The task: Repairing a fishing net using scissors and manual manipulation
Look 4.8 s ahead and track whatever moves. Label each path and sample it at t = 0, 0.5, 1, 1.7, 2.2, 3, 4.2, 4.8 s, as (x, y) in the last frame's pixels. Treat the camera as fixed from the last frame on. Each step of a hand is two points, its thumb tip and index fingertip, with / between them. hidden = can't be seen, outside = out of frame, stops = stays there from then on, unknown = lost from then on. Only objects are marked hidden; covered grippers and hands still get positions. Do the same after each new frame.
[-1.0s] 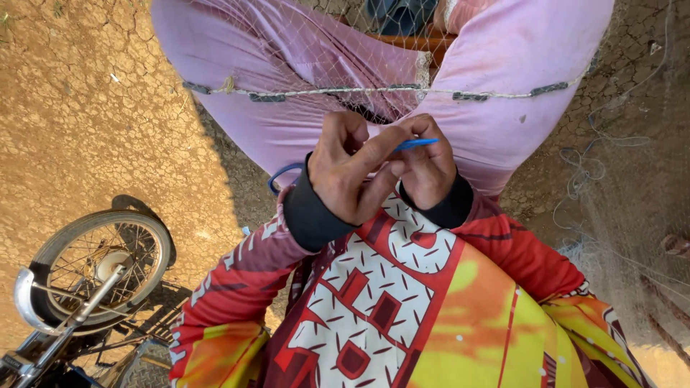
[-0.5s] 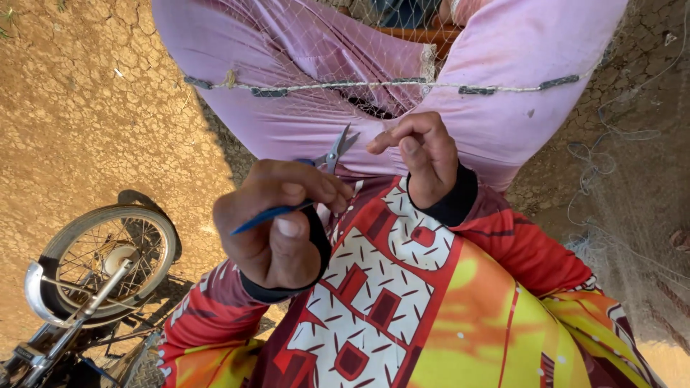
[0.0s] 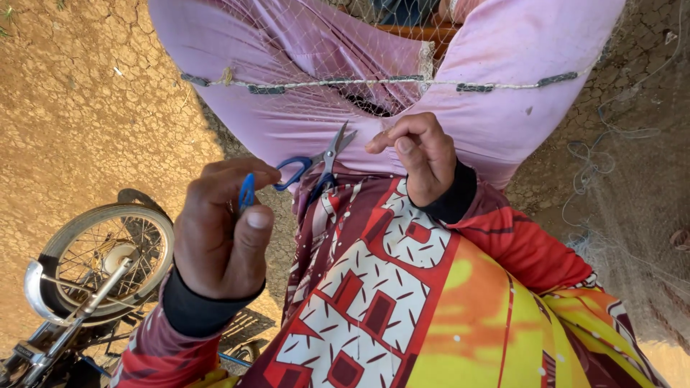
blue netting needle: (247, 193) (343, 241) (346, 242) (353, 198) (366, 151) (369, 263) (439, 339) (439, 339)
blue-handled scissors: (326, 160) (326, 160) (326, 160) (326, 160) (326, 160) (326, 160) (309, 170) (266, 198)
left hand: (266, 209)/(259, 182) (335, 246)/(348, 226) (346, 244)/(363, 232) (375, 187)/(380, 169) (393, 165)/(394, 162) (382, 224)/(393, 197) (306, 194)/(288, 170) (297, 211)/(261, 178)
right hand: (402, 141)/(396, 135) (412, 161)/(411, 159) (396, 147)/(383, 114) (413, 164)/(426, 157) (419, 160)/(440, 154) (409, 137)/(409, 128) (416, 105)/(415, 94) (419, 107)/(424, 89)

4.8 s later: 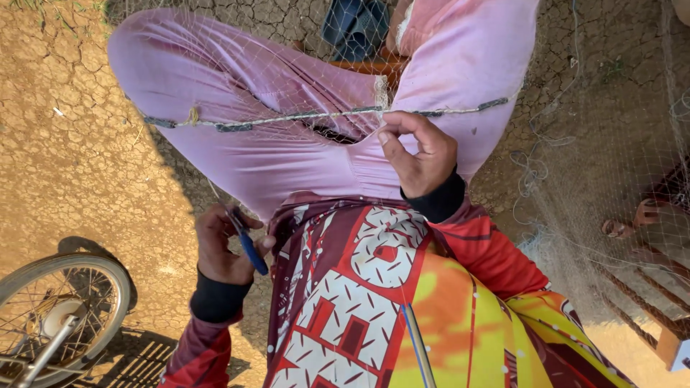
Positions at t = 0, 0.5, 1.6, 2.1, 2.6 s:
blue-handled scissors: (238, 227) (357, 185) (321, 201) (363, 184) (371, 183)
left hand: (273, 238)/(233, 208) (351, 215)/(349, 168) (314, 232)/(317, 185) (353, 211)/(357, 172) (356, 211)/(363, 172)
right hand: (381, 133)/(384, 118) (391, 128)/(390, 127) (370, 129)/(373, 123) (403, 147)/(406, 146) (409, 151)/(413, 151)

